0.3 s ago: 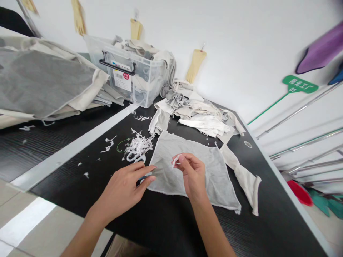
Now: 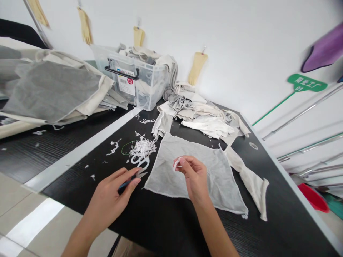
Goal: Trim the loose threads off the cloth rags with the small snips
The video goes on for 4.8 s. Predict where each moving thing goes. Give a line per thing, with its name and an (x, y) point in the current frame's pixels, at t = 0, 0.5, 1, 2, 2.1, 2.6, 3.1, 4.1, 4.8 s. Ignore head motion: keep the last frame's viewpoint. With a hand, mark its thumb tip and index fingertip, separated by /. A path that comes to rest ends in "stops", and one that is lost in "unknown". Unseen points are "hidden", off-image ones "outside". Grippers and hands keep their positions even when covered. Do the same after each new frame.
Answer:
small blue thread snips: (132, 179) (127, 189) (134, 195) stops
left hand: (139, 181)/(141, 170) (132, 188)/(136, 177) (138, 197)/(143, 185) stops

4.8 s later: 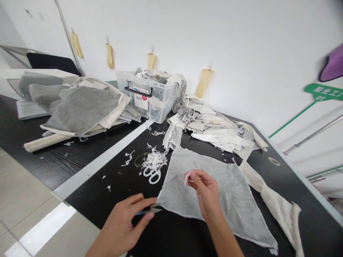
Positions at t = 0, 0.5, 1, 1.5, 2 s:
white thread scrap: (187, 178) (187, 177) (186, 175) (175, 157) (159, 149)
right hand: (191, 172)/(188, 175) (191, 171)/(188, 175) (190, 170)/(188, 173) (174, 157)/(174, 158) (161, 148)/(158, 147)

